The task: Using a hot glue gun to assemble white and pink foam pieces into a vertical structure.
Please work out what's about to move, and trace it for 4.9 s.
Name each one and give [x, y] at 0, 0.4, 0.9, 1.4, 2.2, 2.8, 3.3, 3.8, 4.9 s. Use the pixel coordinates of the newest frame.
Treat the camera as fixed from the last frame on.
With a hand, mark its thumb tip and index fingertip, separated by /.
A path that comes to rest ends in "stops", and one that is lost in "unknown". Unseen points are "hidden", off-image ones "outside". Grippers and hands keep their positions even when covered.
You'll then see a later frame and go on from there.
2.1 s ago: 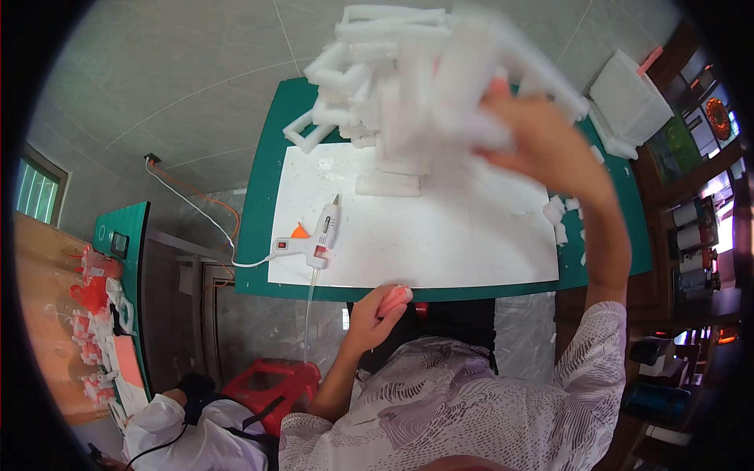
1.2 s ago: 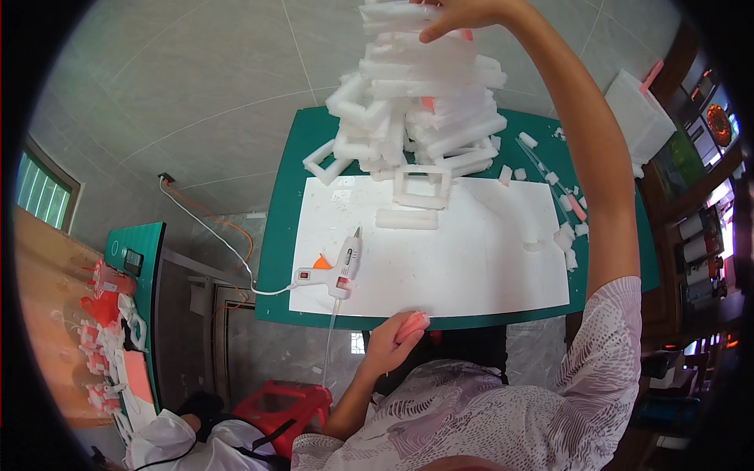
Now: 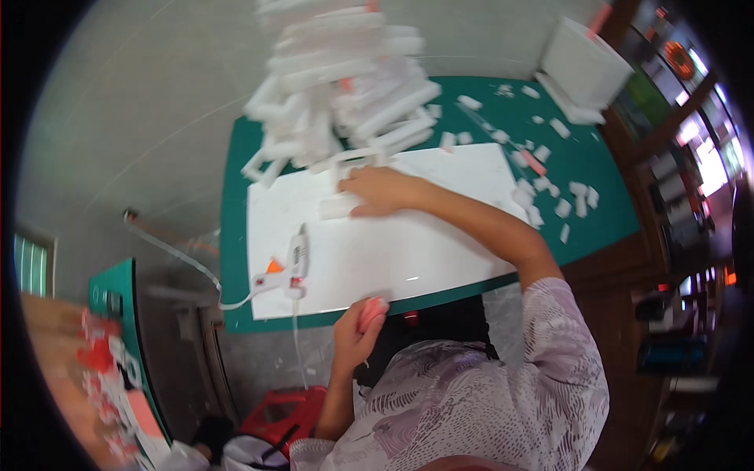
small white foam frame: [358, 166] [398, 173] [475, 84] [452, 95] stops
white foam bar: [345, 206] [384, 214] [459, 99] [442, 112] stops
small white foam scrap: [542, 153] [542, 153] [542, 153] [542, 153] [532, 139] [469, 182] stops
pink foam strip: [371, 311] [363, 314] [355, 313] [349, 313] [351, 255] [410, 256] [410, 265] [414, 262] [397, 266]
pink foam strip: [376, 314] [367, 317] [360, 316] [353, 316] [356, 260] [414, 261] [414, 270] [417, 267] [399, 271]
left hand: [376, 315]/[371, 299] [371, 316]/[364, 301] [364, 312]/[356, 298] [361, 311]/[354, 298] [365, 262]/[347, 243] [405, 261]/[400, 240] [422, 272]/[417, 244] [425, 272]/[422, 245] [394, 271]/[391, 256]
right hand: [354, 211]/[340, 192] [405, 222]/[376, 193] [465, 109]/[456, 83] [508, 109]/[502, 93] [536, 145]/[540, 139] [439, 253]/[427, 233] [432, 253]/[425, 246] [428, 255]/[423, 245] [411, 267]/[408, 254]

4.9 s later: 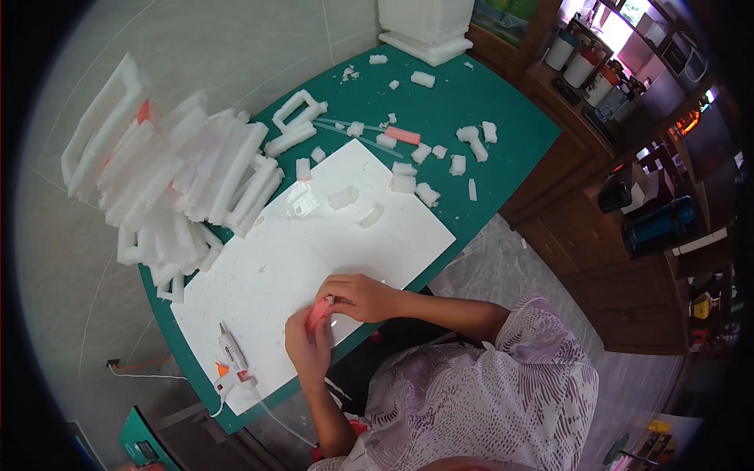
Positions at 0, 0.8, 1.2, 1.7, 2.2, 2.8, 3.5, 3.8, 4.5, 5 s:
left hand: [317, 317]/[307, 306] [328, 312]/[311, 299] [327, 318]/[308, 302] [321, 325]/[300, 309] [312, 328]/[294, 318] [311, 330]/[293, 320] [317, 329]/[298, 319] [321, 326]/[302, 316] [315, 326]/[294, 317] [316, 330]/[297, 322]
right hand: [329, 309]/[319, 299] [334, 299]/[320, 287] [340, 294]/[328, 284] [337, 310]/[332, 297] [331, 316]/[324, 304] [332, 317]/[324, 306] [334, 313]/[325, 303] [332, 306]/[321, 296] [332, 298]/[326, 292] [332, 300]/[332, 298]

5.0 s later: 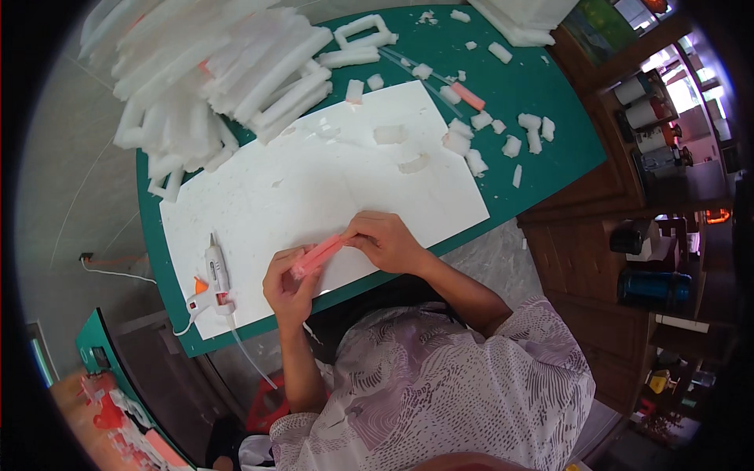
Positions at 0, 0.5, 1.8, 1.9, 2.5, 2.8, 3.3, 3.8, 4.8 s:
left hand: [316, 267]/[299, 252] [322, 269]/[307, 253] [315, 265]/[298, 251] [315, 265]/[298, 251] [312, 264]/[295, 251] [311, 262]/[294, 250] [311, 262]/[295, 249] [311, 260]/[295, 245] [324, 258]/[313, 240]

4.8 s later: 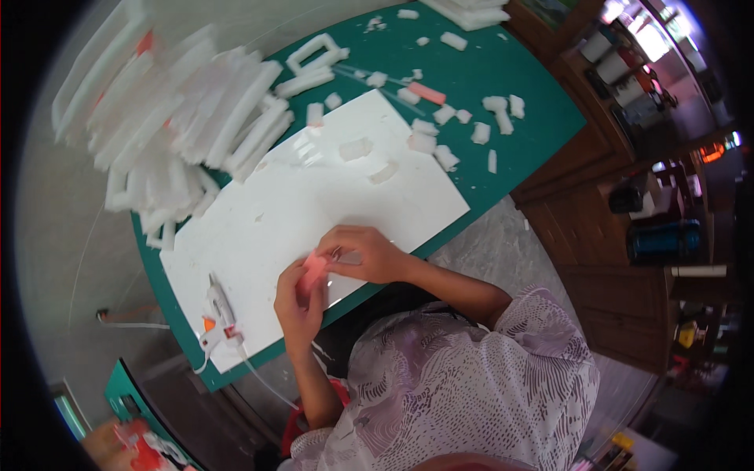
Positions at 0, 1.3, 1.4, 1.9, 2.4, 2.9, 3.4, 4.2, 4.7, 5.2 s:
pink foam strip: [310, 273] [272, 282] [264, 283] [263, 276] stops
pink foam strip: [316, 277] [309, 272] [309, 272] [314, 276] [322, 289] [327, 293] [333, 294] stops
left hand: [317, 280]/[302, 264] [282, 281]/[265, 268] [273, 283]/[255, 270] [319, 283]/[305, 266] [326, 290]/[312, 273] [318, 279]/[310, 267] [325, 280]/[322, 271] [323, 279]/[318, 272] [325, 279]/[323, 270] [325, 280]/[324, 276]
right hand: [329, 267]/[319, 252] [327, 255]/[326, 250] [327, 255]/[326, 249] [329, 260]/[326, 252] [332, 275]/[325, 265] [329, 274]/[320, 262] [331, 274]/[324, 263] [336, 272]/[332, 263] stops

